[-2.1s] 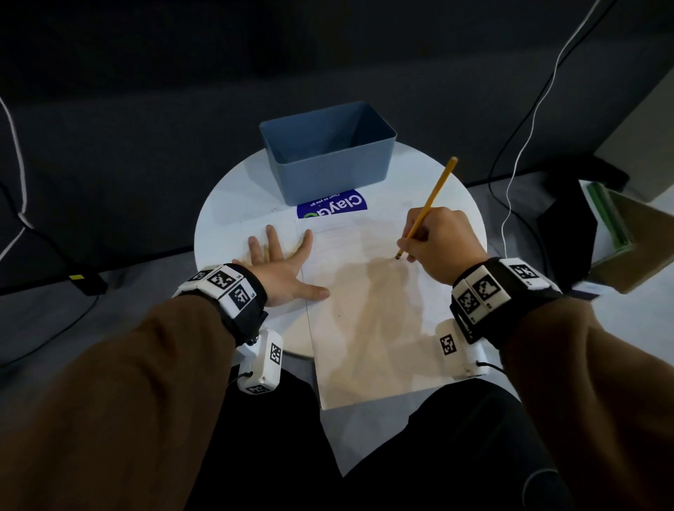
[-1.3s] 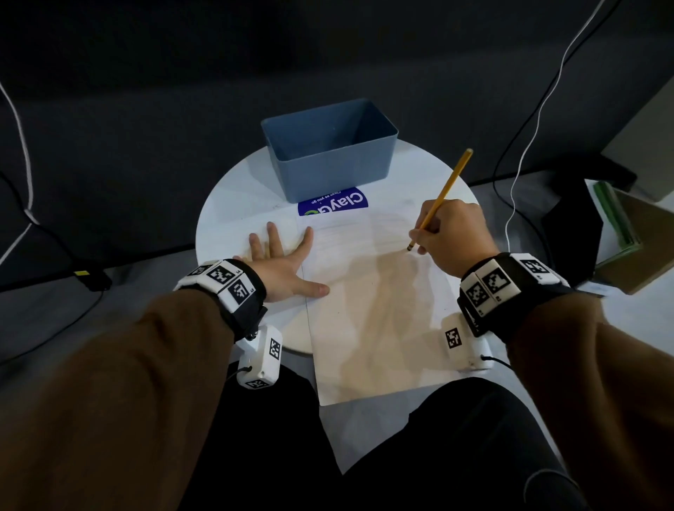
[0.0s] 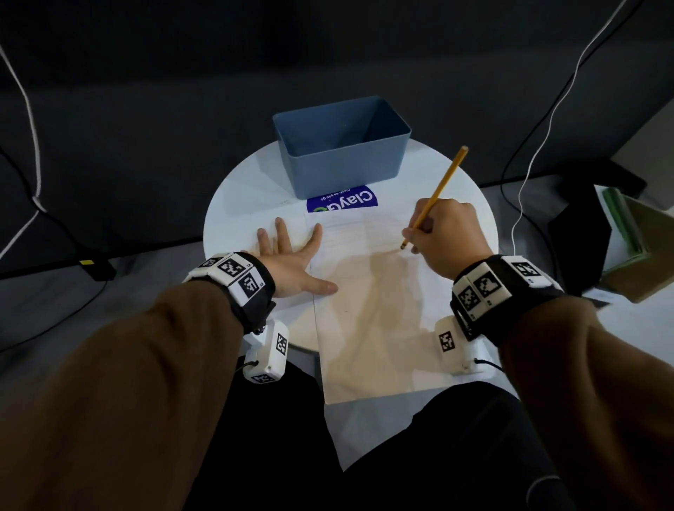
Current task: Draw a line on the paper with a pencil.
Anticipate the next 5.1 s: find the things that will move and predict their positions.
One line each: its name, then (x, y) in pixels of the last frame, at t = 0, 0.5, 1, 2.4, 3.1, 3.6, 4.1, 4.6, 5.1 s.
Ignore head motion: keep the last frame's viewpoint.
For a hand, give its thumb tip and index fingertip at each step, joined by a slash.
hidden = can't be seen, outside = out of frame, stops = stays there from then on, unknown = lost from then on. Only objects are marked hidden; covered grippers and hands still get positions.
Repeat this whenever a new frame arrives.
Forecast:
yellow pencil: (434, 197) (436, 199) (438, 194) (382, 206) (398, 201) (399, 198) (378, 205) (350, 208) (354, 209)
right hand: (407, 226)/(413, 233) (409, 226)/(414, 234) (407, 220)/(411, 228) (358, 235)/(364, 243) (379, 229)/(385, 234) (380, 225)/(384, 233) (352, 235)/(357, 243) (329, 240)/(334, 246) (334, 241)/(340, 246)

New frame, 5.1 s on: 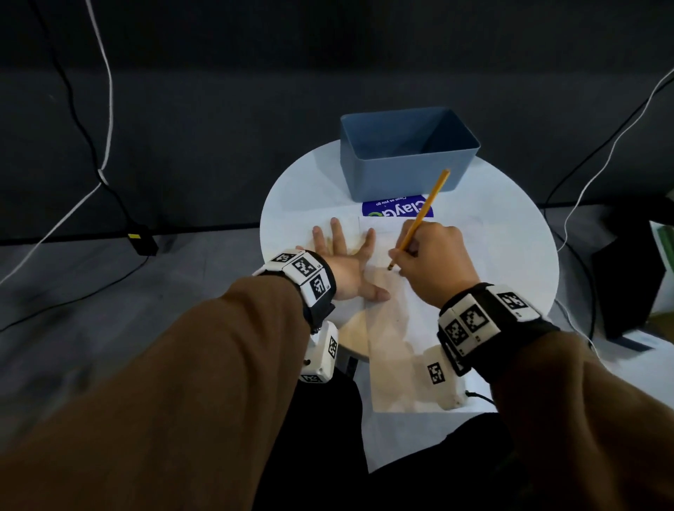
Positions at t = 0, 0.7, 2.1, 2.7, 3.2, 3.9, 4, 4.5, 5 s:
yellow pencil: (419, 219) (406, 222) (424, 215) (466, 210) (467, 208) (452, 210) (466, 207) (472, 208) (486, 208)
right hand: (393, 248)/(400, 254) (380, 250)/(387, 257) (397, 243)/(405, 250) (437, 234)/(441, 243) (436, 231)/(440, 239) (427, 236)/(432, 240) (441, 232)/(447, 237) (445, 235)/(451, 239) (457, 232)/(462, 239)

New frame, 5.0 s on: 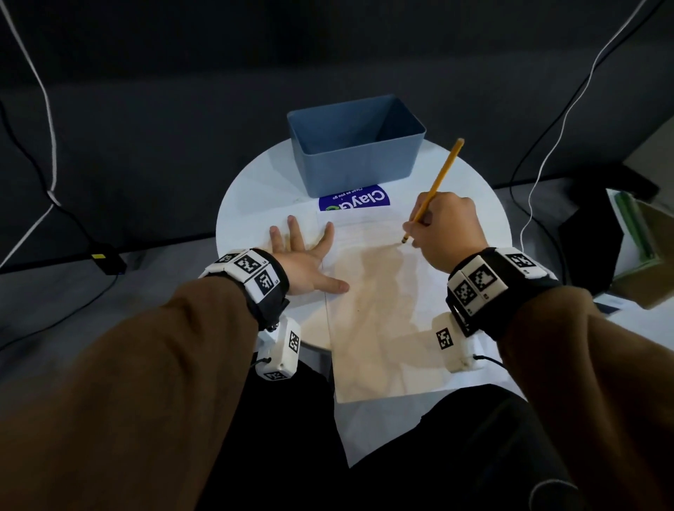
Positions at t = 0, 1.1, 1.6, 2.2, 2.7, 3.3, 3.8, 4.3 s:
yellow pencil: (433, 191) (447, 189) (451, 197) (451, 195) (457, 194) (479, 188) (442, 201) (443, 201)
right hand: (409, 218)/(414, 224) (422, 216)/(425, 222) (428, 223)/(431, 228) (424, 222)/(427, 229) (429, 222)/(434, 228) (447, 216)/(452, 224) (421, 226)/(425, 231) (420, 225)/(423, 231)

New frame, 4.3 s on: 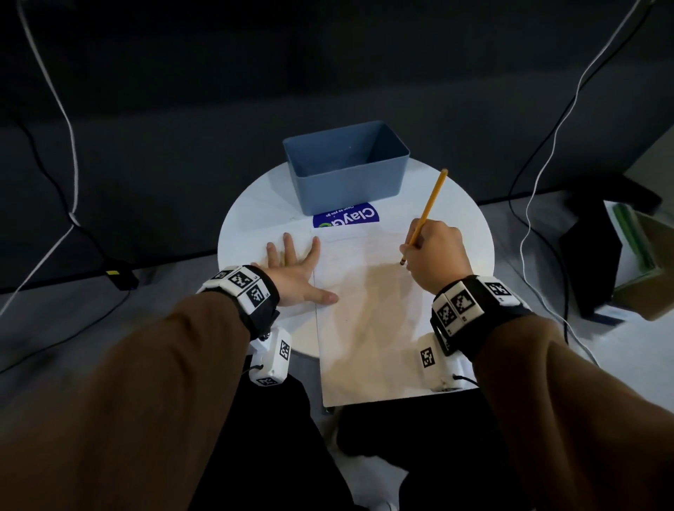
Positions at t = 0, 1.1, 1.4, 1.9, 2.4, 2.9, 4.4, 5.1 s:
yellow pencil: (424, 217) (466, 213) (463, 213) (450, 214) (409, 215) (428, 214) (433, 217) (394, 194)
white sheet of paper: (384, 307) (384, 307) (384, 307) (382, 316) (379, 323) (376, 309) (364, 298) (364, 298)
left hand: (338, 302)/(315, 242) (339, 291)/(314, 242) (331, 270)/(309, 234) (286, 234)/(283, 212) (304, 250)/(313, 241) (317, 244)/(320, 234) (333, 288)/(314, 239) (329, 292)/(310, 237)
right hand: (405, 239)/(407, 245) (427, 233)/(427, 242) (428, 231)/(426, 240) (415, 236)/(420, 246) (377, 234)/(379, 240) (392, 221)/(389, 229) (395, 223)/(391, 230) (357, 214)/(358, 222)

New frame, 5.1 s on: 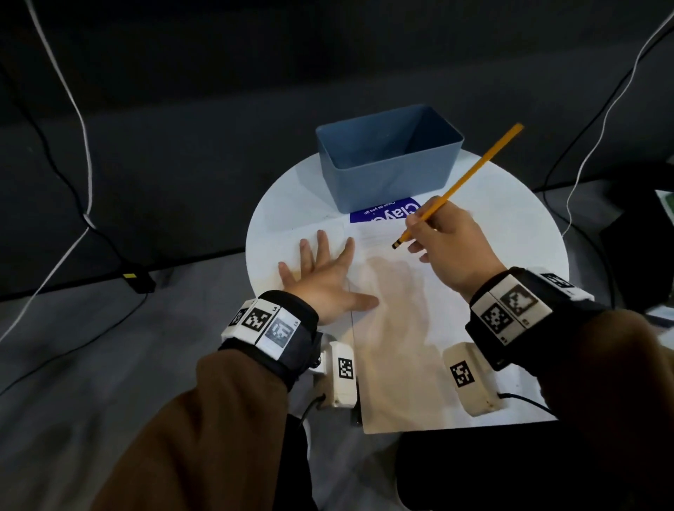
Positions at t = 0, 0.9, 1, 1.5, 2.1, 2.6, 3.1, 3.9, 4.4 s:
yellow pencil: (457, 186) (366, 209) (368, 207) (374, 204) (386, 200) (371, 207) (390, 203) (393, 201) (378, 207)
right hand: (411, 212)/(410, 221) (350, 248)/(365, 250) (350, 244)/(366, 247) (354, 243)/(370, 243) (365, 239)/(379, 239) (352, 243)/(366, 247) (369, 240)/(385, 244) (369, 238)/(383, 241) (364, 243)/(379, 245)

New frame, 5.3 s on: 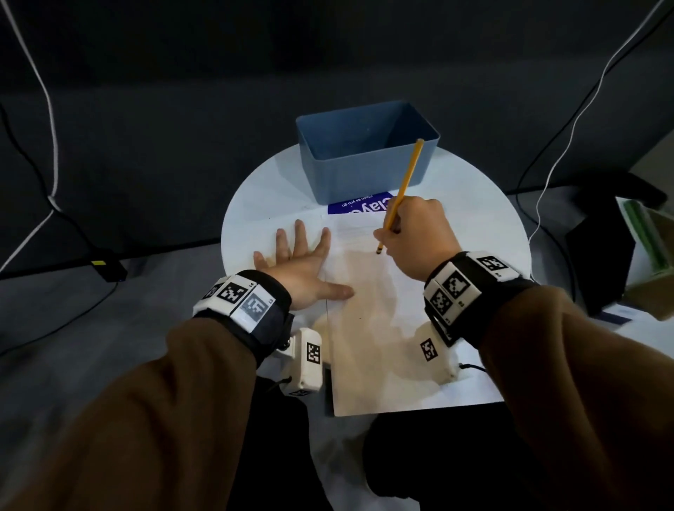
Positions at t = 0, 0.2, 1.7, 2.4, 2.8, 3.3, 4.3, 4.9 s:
yellow pencil: (400, 196) (373, 199) (404, 196) (380, 198) (398, 198) (413, 195) (455, 190) (448, 190)
right hand: (377, 226)/(389, 231) (352, 232)/(366, 236) (372, 230)/(388, 233) (357, 234)/(371, 235) (371, 231)/(385, 234) (383, 230)/(397, 233) (423, 225)/(437, 227) (417, 224)/(430, 228)

